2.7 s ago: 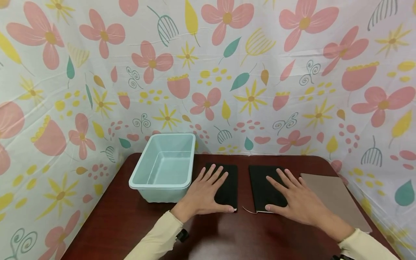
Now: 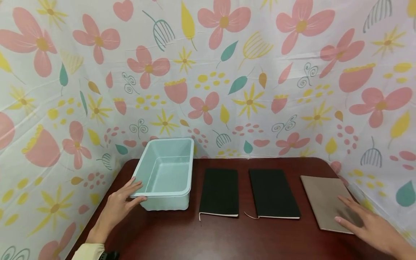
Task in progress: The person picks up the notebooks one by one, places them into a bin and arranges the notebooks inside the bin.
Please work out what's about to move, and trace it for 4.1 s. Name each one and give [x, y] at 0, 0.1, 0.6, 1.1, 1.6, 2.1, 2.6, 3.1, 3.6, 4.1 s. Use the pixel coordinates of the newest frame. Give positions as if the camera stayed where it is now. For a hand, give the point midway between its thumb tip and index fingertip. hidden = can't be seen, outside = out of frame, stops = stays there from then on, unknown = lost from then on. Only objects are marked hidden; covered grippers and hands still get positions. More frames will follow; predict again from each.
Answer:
right hand: [345, 205] [347, 206] [359, 212] [363, 220] [365, 224] [364, 224] [365, 221] [359, 219] [363, 222] [365, 221]

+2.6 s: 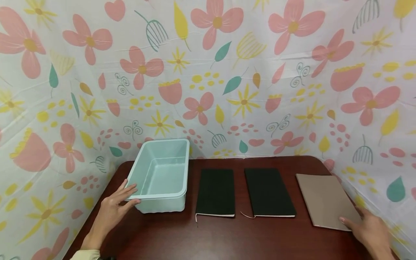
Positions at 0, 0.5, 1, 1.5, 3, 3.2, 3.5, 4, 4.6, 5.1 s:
tan notebook: [327, 201] [326, 201] [326, 201] [326, 201] [321, 184] [315, 179] [302, 170] [271, 161] [240, 155] [215, 150]
right hand: [358, 217] [352, 215] [356, 218] [358, 217] [354, 195] [349, 192] [336, 183] [306, 168] [272, 160] [246, 152]

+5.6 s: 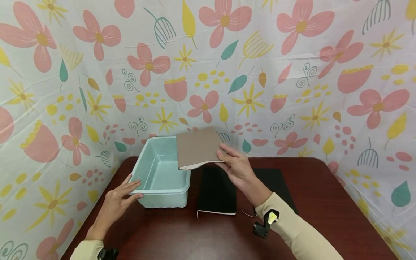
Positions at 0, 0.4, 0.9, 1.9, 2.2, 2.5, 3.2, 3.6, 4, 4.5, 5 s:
tan notebook: [198, 147] [184, 147] [170, 149] [165, 157] [165, 158] [164, 160] [163, 165] [164, 168] [165, 170] [167, 173] [169, 176]
right hand: [227, 149] [209, 148] [194, 148] [186, 153] [184, 154] [183, 155] [179, 160] [178, 161] [178, 167] [177, 165] [185, 156]

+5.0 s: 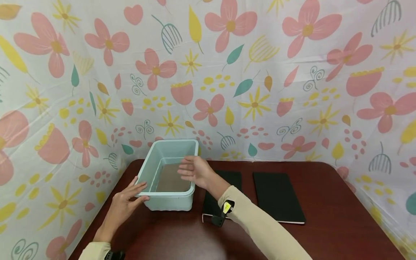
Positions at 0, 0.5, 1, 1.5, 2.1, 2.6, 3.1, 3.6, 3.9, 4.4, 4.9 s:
right hand: [190, 159] [205, 159] [244, 161] [279, 178] [301, 199] [302, 206] [298, 212] [297, 213] [298, 213] [298, 211] [296, 209]

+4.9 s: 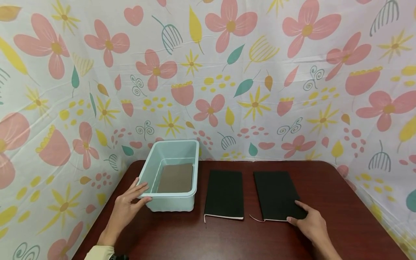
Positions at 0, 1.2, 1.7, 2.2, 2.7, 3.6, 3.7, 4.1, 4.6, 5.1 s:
black notebook with ribbon bookmark: [278, 196] [279, 195] [279, 191] [275, 185] [264, 171] [220, 152] [215, 152] [204, 150] [191, 149] [181, 152]
right hand: [297, 208] [302, 208] [302, 204] [300, 199] [292, 185] [250, 163] [245, 162] [232, 159] [218, 156] [206, 158]

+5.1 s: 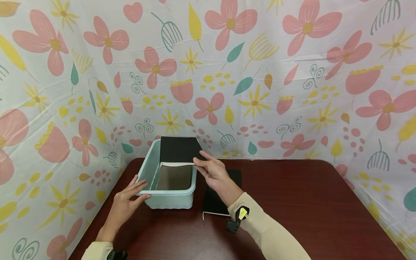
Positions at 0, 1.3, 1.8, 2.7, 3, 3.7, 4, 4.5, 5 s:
black notebook with ribbon bookmark: [180, 150] [174, 160] [173, 163] [171, 169] [172, 173] stops
right hand: [205, 156] [193, 161] [191, 162] [186, 166] [187, 169] [186, 166] [194, 162] [222, 165] [240, 175]

